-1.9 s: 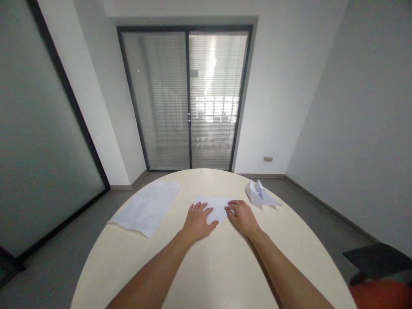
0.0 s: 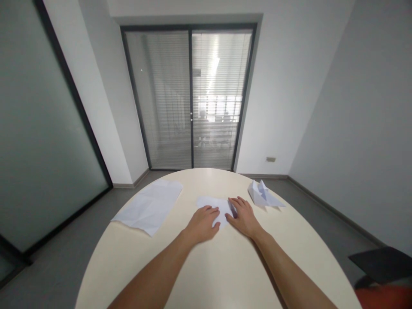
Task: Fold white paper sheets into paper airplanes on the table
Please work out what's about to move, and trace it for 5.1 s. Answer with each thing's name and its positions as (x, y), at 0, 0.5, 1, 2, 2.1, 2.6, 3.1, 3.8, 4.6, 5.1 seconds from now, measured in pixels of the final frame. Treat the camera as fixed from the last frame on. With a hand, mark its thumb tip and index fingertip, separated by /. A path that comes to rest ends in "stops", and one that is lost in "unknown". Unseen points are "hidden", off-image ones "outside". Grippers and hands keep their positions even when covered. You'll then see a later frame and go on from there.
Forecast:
left hand: (219, 223)/(222, 214) (211, 214)/(212, 213) (205, 211)/(208, 203) (208, 211)/(215, 212) (209, 212)/(214, 213) (212, 214)/(214, 213) (221, 224)/(216, 208) (220, 223)/(216, 207) (219, 222)/(216, 207) (216, 218)/(208, 204)
right hand: (228, 214)/(228, 200) (229, 214)/(228, 200) (229, 214)/(229, 199) (227, 214)/(222, 212) (227, 214)/(222, 212) (225, 215)/(220, 211) (223, 220)/(219, 209) (221, 220)/(219, 207) unknown

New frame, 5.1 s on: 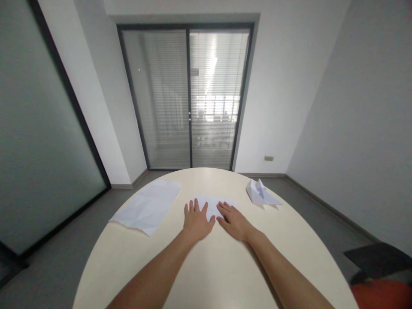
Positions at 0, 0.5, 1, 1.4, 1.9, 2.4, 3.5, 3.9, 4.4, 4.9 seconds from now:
left hand: (214, 216)/(206, 203) (216, 219)/(215, 206) (217, 221)/(215, 206) (218, 221)/(212, 205) (217, 220)/(213, 206) (217, 220)/(214, 206) (217, 219)/(216, 209) stops

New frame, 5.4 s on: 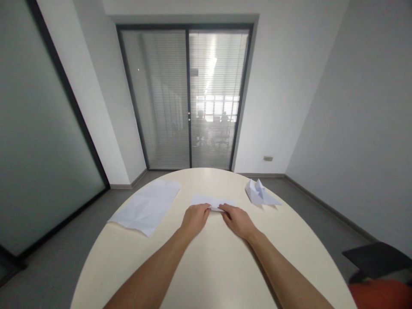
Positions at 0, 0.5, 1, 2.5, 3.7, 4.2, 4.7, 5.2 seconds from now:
left hand: (210, 209)/(212, 208) (202, 203)/(203, 202) (201, 200)/(203, 194) (215, 222)/(220, 215) (212, 215)/(214, 212) (214, 216)/(213, 215) stops
right hand: (224, 213)/(218, 208) (228, 203)/(227, 204) (234, 197)/(239, 190) (222, 211)/(217, 210) (221, 215)/(218, 216) (221, 212)/(217, 207) stops

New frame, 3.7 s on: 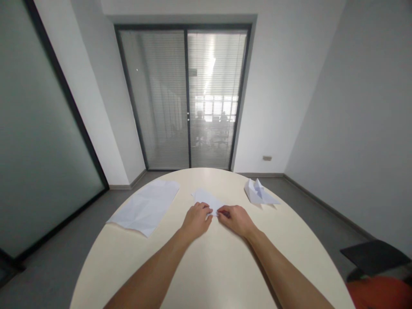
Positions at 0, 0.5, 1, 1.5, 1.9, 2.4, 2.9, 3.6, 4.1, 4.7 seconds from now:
left hand: (211, 215)/(213, 212) (214, 216)/(212, 214) (214, 216)/(210, 215) (213, 216)/(209, 214) (215, 218)/(217, 218) (215, 219)/(219, 219) (215, 218)/(219, 216) (215, 218)/(219, 215) (214, 217)/(220, 215) (211, 214)/(212, 210)
right hand: (221, 214)/(217, 215) (221, 212)/(217, 207) (219, 212)/(216, 207) (220, 214)/(215, 208) (223, 211)/(218, 206) (224, 211)/(218, 206) (222, 212)/(219, 213) (218, 216)/(220, 204) (221, 211)/(217, 207) (228, 207)/(230, 205)

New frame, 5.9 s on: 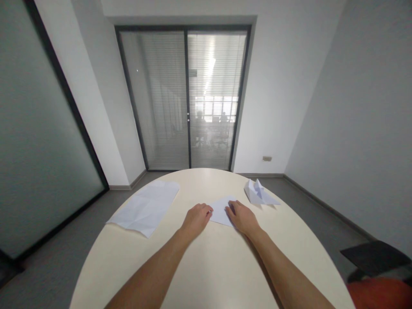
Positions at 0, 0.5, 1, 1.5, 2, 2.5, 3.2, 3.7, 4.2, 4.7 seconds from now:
left hand: (210, 213)/(213, 213) (203, 209)/(203, 207) (203, 208)/(203, 212) (203, 209)/(200, 202) (203, 208)/(200, 203) (202, 209)/(199, 202) (197, 206)/(198, 209) (198, 210)/(199, 200) (197, 212)/(201, 200) (196, 213)/(205, 202)
right hand: (228, 207)/(230, 208) (227, 208)/(227, 209) (225, 210)/(225, 207) (223, 214)/(227, 202) (220, 217)/(221, 204) (223, 211)/(226, 204) (233, 208)/(232, 210) (233, 210)/(233, 199) (233, 213)/(230, 199) (233, 213)/(228, 196)

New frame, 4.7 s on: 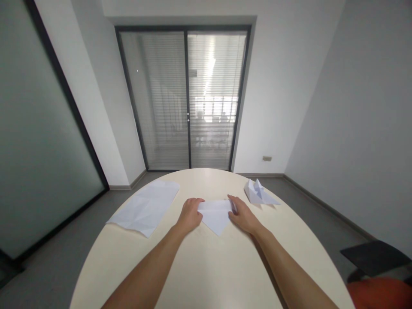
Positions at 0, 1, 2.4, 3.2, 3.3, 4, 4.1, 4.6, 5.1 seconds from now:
left hand: (196, 213)/(204, 202) (197, 211)/(202, 209) (207, 212)/(206, 211) (208, 212)/(202, 202) (208, 213)/(202, 202) (214, 221)/(209, 204) (214, 221)/(209, 205) (214, 220)/(209, 206) (214, 219)/(210, 209)
right hand: (232, 213)/(228, 196) (232, 212)/(227, 210) (226, 216)/(223, 211) (217, 221)/(222, 204) (217, 221)/(220, 204) unknown

